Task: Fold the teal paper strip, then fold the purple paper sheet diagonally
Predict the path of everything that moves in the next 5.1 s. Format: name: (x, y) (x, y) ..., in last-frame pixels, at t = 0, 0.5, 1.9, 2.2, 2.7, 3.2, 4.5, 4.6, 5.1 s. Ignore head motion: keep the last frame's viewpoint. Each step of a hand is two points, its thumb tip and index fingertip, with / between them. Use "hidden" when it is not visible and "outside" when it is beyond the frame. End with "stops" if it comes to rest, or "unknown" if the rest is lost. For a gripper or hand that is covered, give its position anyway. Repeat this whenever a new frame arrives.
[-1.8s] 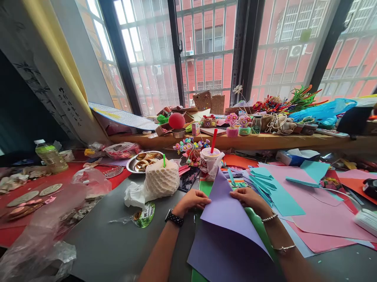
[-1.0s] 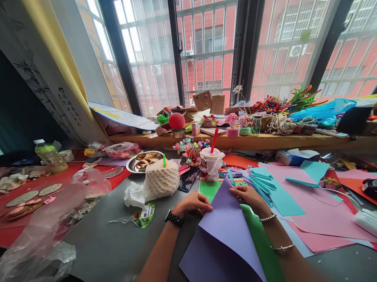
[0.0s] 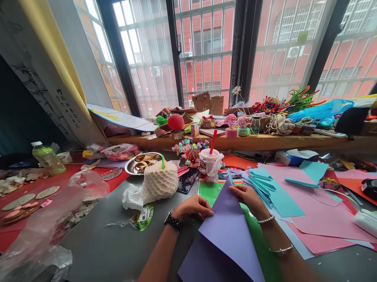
purple paper sheet: (223, 239) (223, 240) (229, 237) (232, 236) (232, 238) (233, 241) (235, 243) (234, 243) (227, 241)
left hand: (214, 216)/(211, 214) (219, 203)/(216, 203) (225, 202)/(222, 201) (225, 200)/(220, 200) (225, 201)/(221, 201) (227, 203)/(224, 202) (229, 208)/(225, 207) (229, 208)/(225, 206) (225, 205)/(223, 205)

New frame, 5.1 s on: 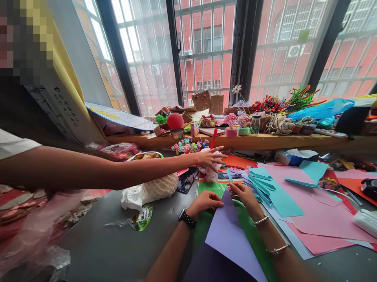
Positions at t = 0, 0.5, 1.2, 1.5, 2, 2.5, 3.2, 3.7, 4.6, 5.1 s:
purple paper sheet: (227, 241) (234, 231) (231, 225) (228, 207) (227, 212) (228, 213) (227, 214) (224, 213) (224, 223) (225, 222)
left hand: (225, 205)/(222, 205) (219, 191)/(215, 192) (217, 195)/(215, 196) (210, 184)/(209, 184) (210, 184)/(210, 183) (210, 184)/(210, 183) (209, 188)/(208, 188) (207, 188)/(205, 188) (207, 194)/(206, 194) (206, 194)/(206, 194)
right hand: (228, 185)/(229, 188) (225, 197)/(225, 200) (233, 186)/(231, 186) (233, 186)/(230, 191) (231, 192)/(230, 193) (230, 192)/(230, 194) (229, 191)/(229, 195) (231, 185)/(234, 197) (247, 198)/(230, 188) unknown

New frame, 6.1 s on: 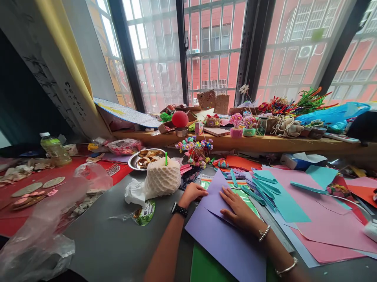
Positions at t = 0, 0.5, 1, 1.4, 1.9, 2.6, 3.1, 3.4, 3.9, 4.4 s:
purple paper sheet: (225, 229) (225, 229) (225, 229) (225, 230) (224, 231) (224, 231) (224, 234) (225, 233) (224, 235) (225, 237)
left hand: (210, 195)/(208, 195) (210, 195)/(208, 196) (209, 194)/(208, 196) (209, 195)/(208, 196) (208, 196)/(206, 192) (202, 203)/(200, 193) (219, 180)/(222, 178) (226, 186)/(228, 180) (226, 191)/(228, 183) (227, 192)/(228, 184)

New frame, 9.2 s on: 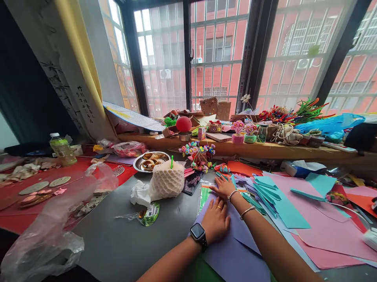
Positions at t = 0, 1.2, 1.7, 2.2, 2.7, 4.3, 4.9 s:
purple paper sheet: (232, 240) (226, 235) (229, 232) (232, 231) (231, 224) (238, 172) (235, 168)
left hand: (231, 217)/(229, 201) (226, 212)/(224, 197) (216, 190)/(215, 189) (217, 195)/(215, 195) (216, 190)/(212, 192) (235, 216)/(235, 206) (224, 185)/(223, 189)
right hand: (210, 185)/(215, 178) (229, 199)/(232, 199) (232, 194)/(234, 199) (235, 194)/(237, 198) (236, 197)/(239, 202) (244, 186)/(248, 188) (247, 183)/(249, 187)

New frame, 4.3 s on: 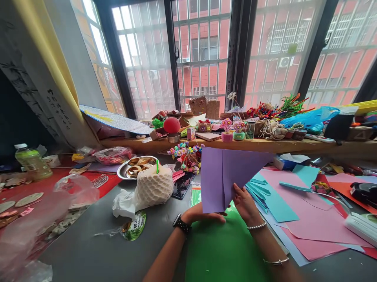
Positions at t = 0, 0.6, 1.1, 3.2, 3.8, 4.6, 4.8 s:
purple paper sheet: (227, 172) (224, 168) (207, 170) (227, 211) (224, 214) (223, 231) (227, 224)
left hand: (224, 219)/(225, 208) (213, 187)/(213, 191) (213, 187)/(211, 185) (210, 193)/(211, 182) (208, 189)/(207, 193) (204, 172)/(209, 172) (205, 162)/(211, 162)
right hand: (233, 186)/(238, 187) (236, 183)/(239, 186) (230, 186)/(231, 187) (242, 183)/(235, 184) (238, 187)/(235, 190) (231, 200)/(230, 204) (236, 193)/(234, 197)

